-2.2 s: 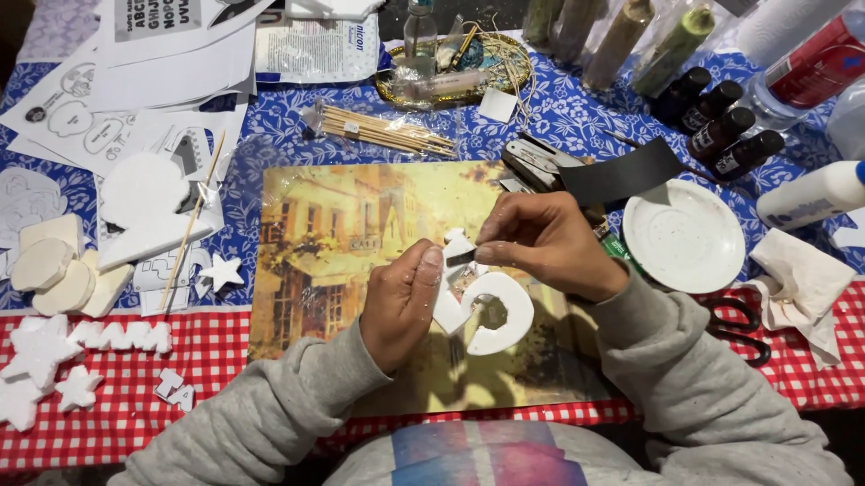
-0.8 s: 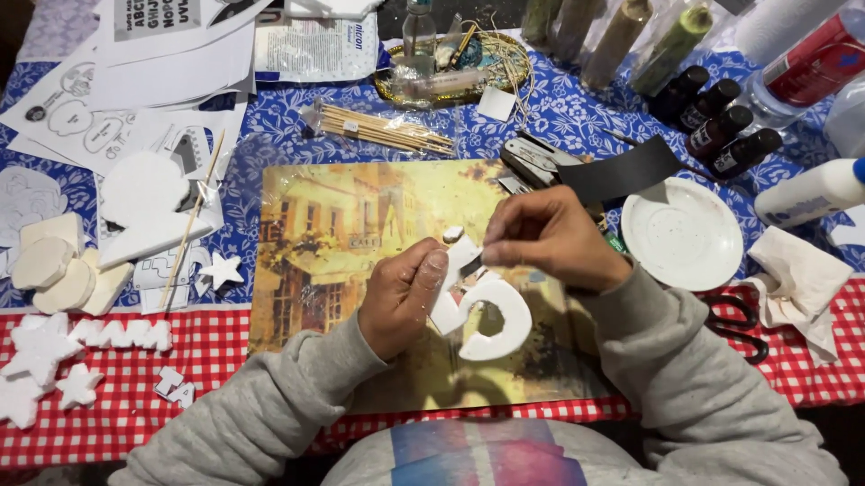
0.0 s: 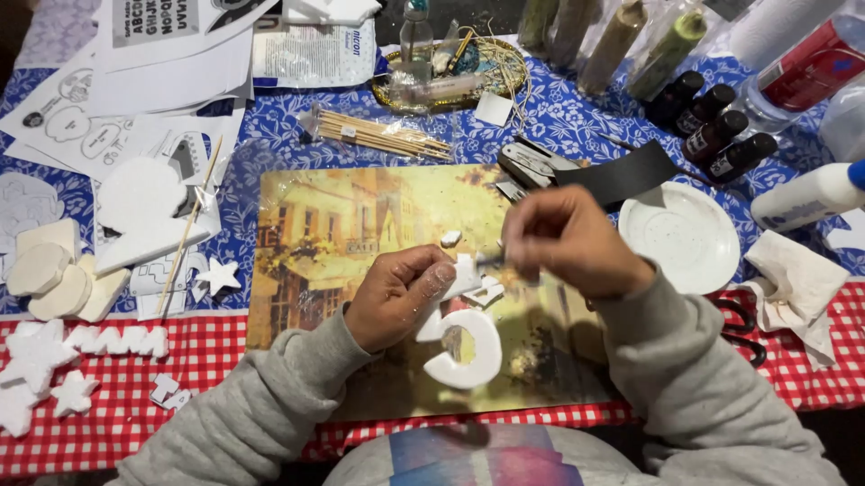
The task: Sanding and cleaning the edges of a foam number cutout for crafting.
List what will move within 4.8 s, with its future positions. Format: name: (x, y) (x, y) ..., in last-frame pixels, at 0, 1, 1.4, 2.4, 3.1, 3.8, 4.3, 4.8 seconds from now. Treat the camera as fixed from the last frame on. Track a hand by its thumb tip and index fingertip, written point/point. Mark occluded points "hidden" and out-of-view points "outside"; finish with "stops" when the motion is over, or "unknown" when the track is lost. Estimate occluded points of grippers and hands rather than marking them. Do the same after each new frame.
white foam number 5: (461, 319) (457, 300) (456, 304) (456, 312) (457, 309) (433, 311) (431, 310) (461, 313)
small piece of sandpaper: (489, 257) (475, 241) (470, 261) (473, 258) (463, 266) (469, 233) (466, 238) (472, 244)
left hand: (447, 276)/(456, 287) (437, 254)/(451, 267) (440, 257)/(455, 269) (441, 258)/(458, 280) (445, 265)/(455, 273) (434, 254)/(449, 299) (434, 251)/(449, 286) (440, 266)/(469, 273)
right hand: (514, 255)/(512, 249) (491, 247)/(491, 244) (494, 257)/(496, 250) (489, 252)/(491, 244) (481, 264)/(486, 258) (490, 234)/(487, 228) (475, 238)/(472, 235) (496, 253)/(495, 239)

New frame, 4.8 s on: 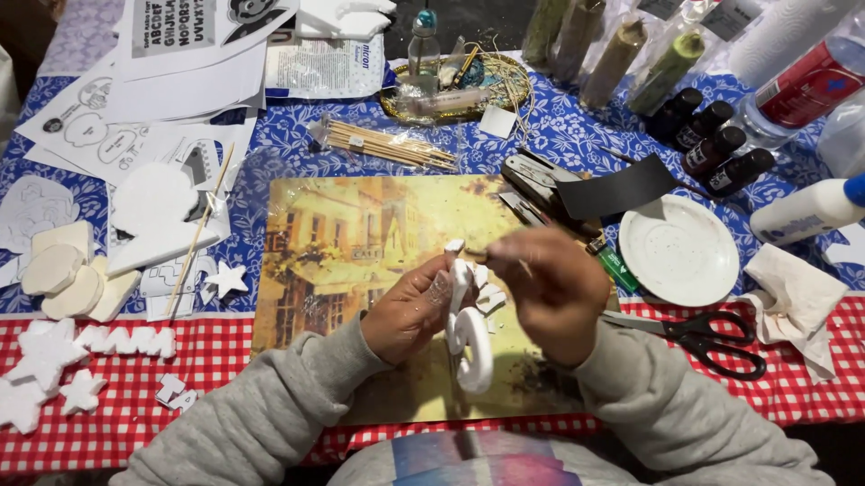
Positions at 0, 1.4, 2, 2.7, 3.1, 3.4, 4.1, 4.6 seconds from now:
white foam number 5: (465, 321) (425, 320) (431, 320) (443, 319) (444, 328) (452, 326) (462, 321) (460, 304)
small piece of sandpaper: (477, 254) (457, 275) (474, 247) (461, 263) (452, 283) (458, 259) (468, 255) hidden
left hand: (445, 275)/(473, 282) (446, 299)/(452, 312) (445, 302)/(450, 310) (448, 274)/(458, 297) (450, 282)/(476, 274) (445, 273)/(471, 282) (442, 276)/(453, 293) (437, 266)/(451, 276)
right hand: (500, 262)/(499, 249) (484, 291)/(469, 278) (518, 255)/(493, 245) (509, 262)/(476, 260) (505, 284)/(472, 282) (506, 261)/(480, 262) (497, 266)/(483, 253) (504, 263)/(492, 249)

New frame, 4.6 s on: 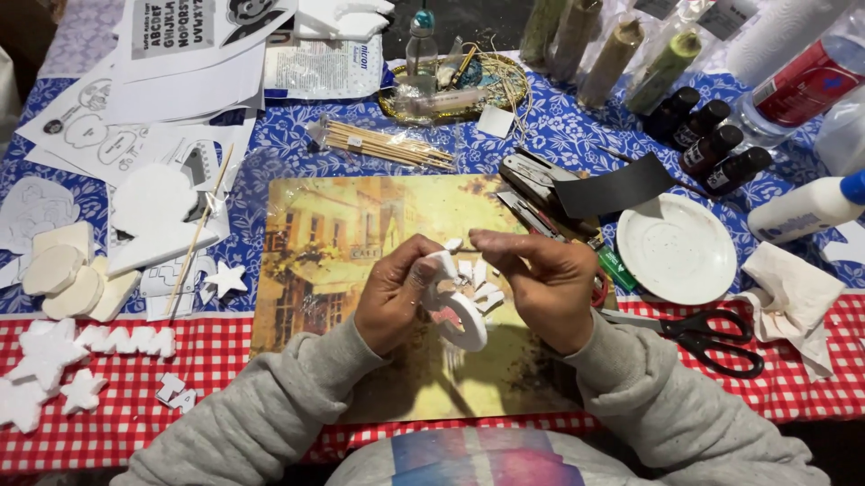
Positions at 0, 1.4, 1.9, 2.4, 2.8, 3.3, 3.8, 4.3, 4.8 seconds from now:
white foam number 5: (454, 300) (474, 292) (467, 291) (468, 297) (465, 288) (455, 291) (443, 282) (460, 285) (451, 282)
small piece of sandpaper: hidden (472, 231) (451, 263) (458, 263) (494, 212) (462, 257) (455, 252) (482, 221) (469, 230)
left hand: (431, 262)/(445, 272) (453, 277)/(464, 254) (445, 285)/(462, 249) (441, 293)/(464, 258) (437, 286)/(457, 247) (461, 276)/(461, 255) (450, 266)/(444, 252) (455, 280)/(453, 252) (451, 275)/(450, 236)
right hand: (498, 258)/(485, 244) (504, 232)/(483, 228) (484, 271)/(467, 264) (492, 277)/(468, 266) (519, 214)/(509, 208) (475, 248)/(464, 243) (466, 255)/(454, 245) (495, 227)/(490, 214) (480, 257)/(471, 231)

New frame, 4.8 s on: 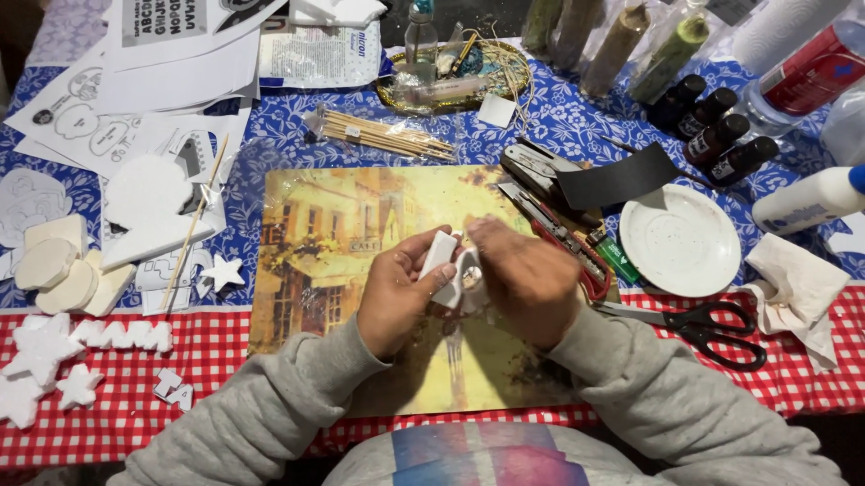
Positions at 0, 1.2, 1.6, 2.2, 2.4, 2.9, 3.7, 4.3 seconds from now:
white foam number 5: (451, 277) (456, 276) (454, 276) (450, 270) (451, 271) (458, 276) (462, 274) (453, 248)
small piece of sandpaper: (470, 224) (456, 234) (459, 238) (447, 257) (453, 252) (442, 263) (469, 228) (495, 241)
left hand: (452, 270)/(450, 230) (441, 280)/(453, 223) (440, 277)/(453, 222) (440, 276)/(454, 221) (442, 277)/(457, 221) (446, 283)/(461, 230) (441, 278)/(458, 223) (426, 256)/(427, 191)
right hand: (481, 251)/(473, 225) (468, 252)/(466, 233) (466, 266)/(459, 245) (457, 285)/(453, 260) (469, 274)/(461, 256) (454, 285)/(452, 265) (487, 246)/(478, 231) (508, 235)/(503, 217)

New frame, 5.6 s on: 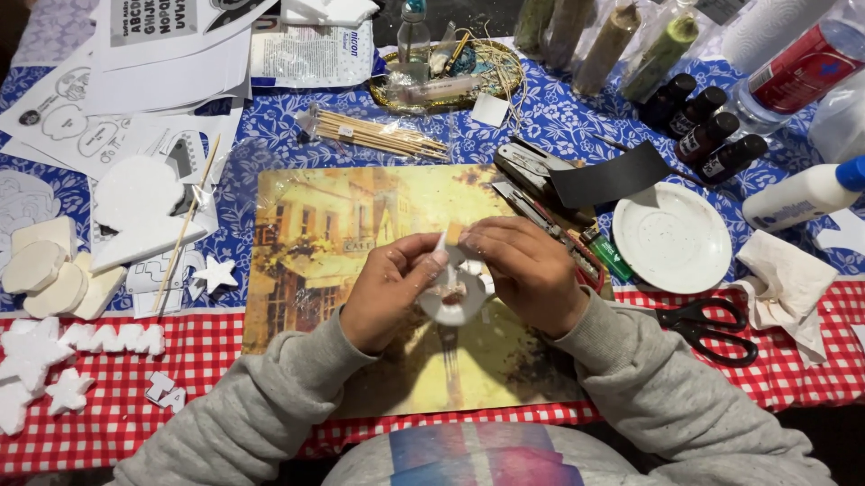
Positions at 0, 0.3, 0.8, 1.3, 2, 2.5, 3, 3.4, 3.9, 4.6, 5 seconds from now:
small piece of sandpaper: (456, 236) (445, 259) (439, 272) (438, 274) (442, 268) (447, 261) (469, 247) (478, 252) (479, 240) (435, 258) (439, 263)
left hand: (440, 258)/(453, 241) (431, 251)/(452, 230) (426, 248)/(449, 237) (426, 251)/(449, 240) (423, 248)/(446, 233) (423, 247)/(445, 234) (425, 247)/(446, 233) (422, 243)/(432, 222) (442, 273)/(439, 235) (445, 276)/(441, 241) (446, 283)/(433, 234)
right hand: (483, 254)/(468, 236) (479, 270)/(456, 263) (466, 289)/(442, 283) (460, 294)/(442, 285) (463, 280)/(445, 276) (454, 283)/(449, 266) (501, 251)/(478, 251) (489, 253)/(477, 249) (487, 233)/(476, 229) (440, 289)/(439, 247) (461, 267)/(450, 234)

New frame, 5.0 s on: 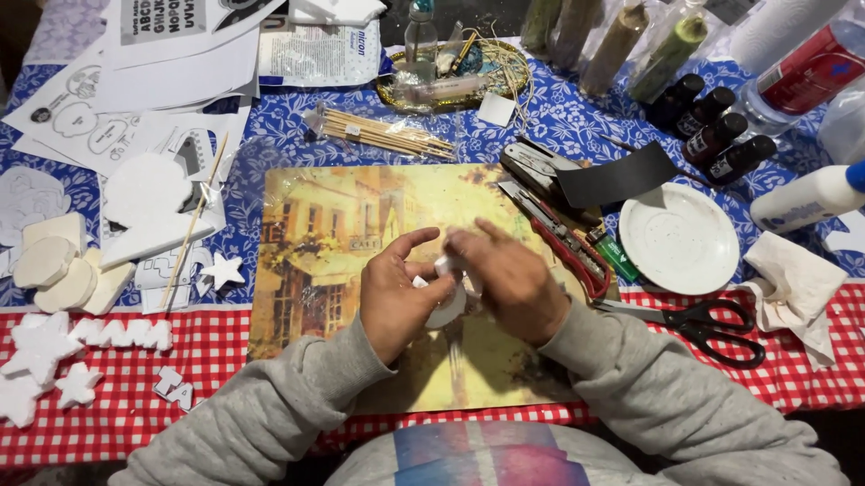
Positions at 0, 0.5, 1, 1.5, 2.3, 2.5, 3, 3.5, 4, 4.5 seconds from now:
white foam number 5: (445, 290) (439, 274) (436, 257) (428, 278) (423, 277) (439, 258) (441, 267) (455, 275) (461, 324) (461, 319)
small piece of sandpaper: (445, 261) (448, 253) (502, 202) (447, 251) (443, 255) (493, 199) (455, 278) (464, 262) (493, 249) (463, 281)
left hand: (451, 281)/(438, 231) (448, 275)/(427, 220) (439, 269)/(420, 236) (441, 283)/(415, 238) (438, 277)/(409, 247) (441, 261)/(414, 231) (447, 262)/(431, 218) (427, 242)/(440, 261) (439, 254)/(459, 277) (436, 250)/(451, 271)
right hand: (467, 265)/(455, 231) (456, 280)/(455, 238) (523, 224)/(508, 191) (490, 263)/(459, 241) (495, 260)/(462, 242) (504, 209)/(500, 188) (471, 277)/(475, 271) (484, 258)/(481, 260) (501, 256)/(499, 244) (466, 287)/(466, 267)

